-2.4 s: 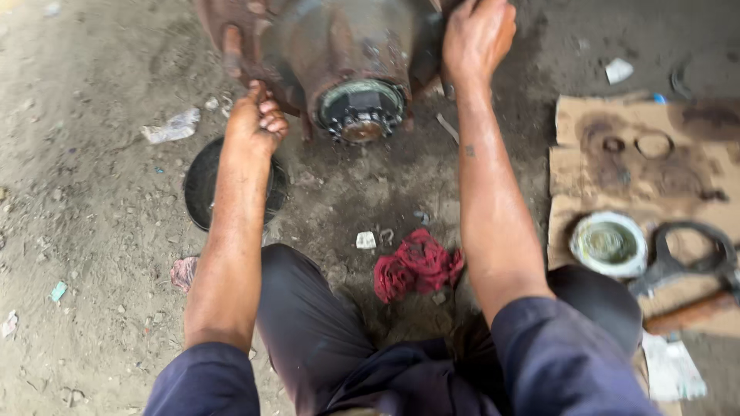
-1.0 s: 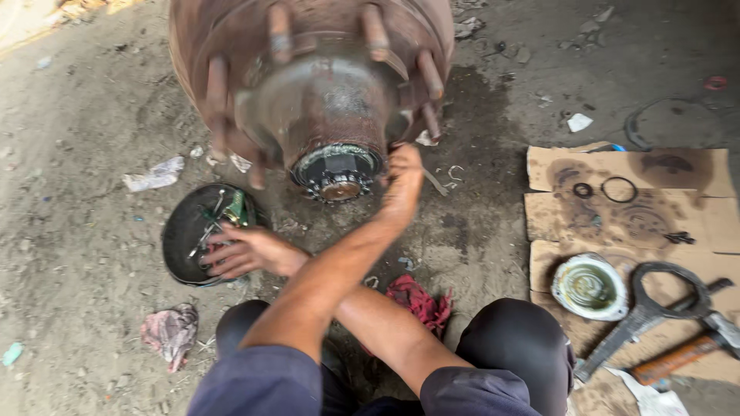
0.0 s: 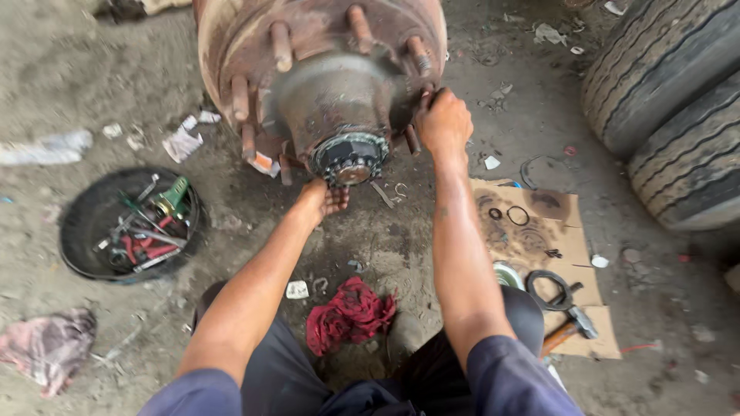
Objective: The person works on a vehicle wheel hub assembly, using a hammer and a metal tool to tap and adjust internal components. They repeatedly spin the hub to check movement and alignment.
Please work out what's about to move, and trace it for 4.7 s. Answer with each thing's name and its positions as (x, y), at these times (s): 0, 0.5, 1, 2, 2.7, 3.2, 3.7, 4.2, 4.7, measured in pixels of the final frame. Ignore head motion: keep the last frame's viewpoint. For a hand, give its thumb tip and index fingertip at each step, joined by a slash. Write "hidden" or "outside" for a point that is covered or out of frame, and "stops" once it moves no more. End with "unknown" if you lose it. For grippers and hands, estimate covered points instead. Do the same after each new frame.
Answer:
rusty wheel hub with brake drum and studs: (326, 83) (326, 88) (327, 88) (346, 92) (327, 100) (325, 109) (330, 109) (306, 103) (333, 97)
left hand: (329, 167)/(348, 179) (331, 145)/(348, 154) (320, 153)/(329, 165) (182, 137)/(215, 142) (277, 153)/(291, 161) (282, 153)/(288, 165) (247, 115)/(249, 127) (387, 65)/(383, 57) (413, 121)/(426, 96)
right hand: (427, 86)/(438, 100) (423, 84)/(432, 100) (419, 98)/(420, 113) (360, 179)/(352, 190) (421, 95)/(437, 103) (425, 99)/(436, 112) (392, 160)/(397, 154) (284, 161)/(266, 173) (261, 95)/(201, 113)

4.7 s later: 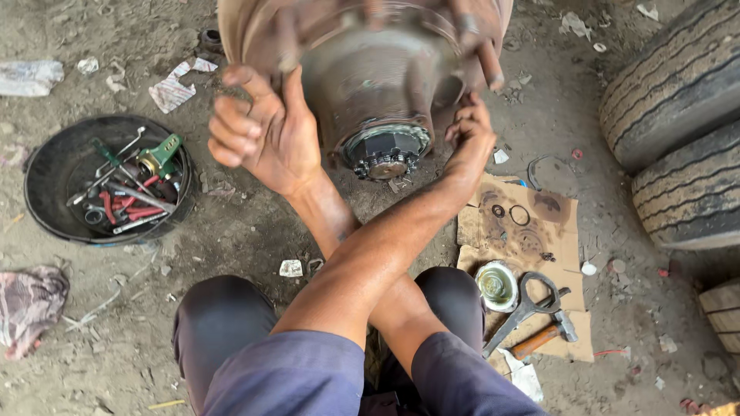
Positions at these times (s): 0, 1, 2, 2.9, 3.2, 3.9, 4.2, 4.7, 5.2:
left hand: (454, 114)/(472, 87) (284, 148)/(302, 158) (302, 143)/(308, 156) (267, 95)/(273, 132) (257, 83)/(272, 128) (279, 109)/(293, 131) (282, 115)/(289, 128) (272, 104)/(275, 122) (290, 31)/(284, 58)
right hand: (301, 66)/(231, 83) (529, 105)/(494, 115) (473, 97)/(482, 105) (437, 143)/(440, 147) (419, 152)/(421, 156) (476, 54)/(490, 71) (479, 53)/(488, 67) (478, 70)/(481, 88) (434, 117)/(431, 137)

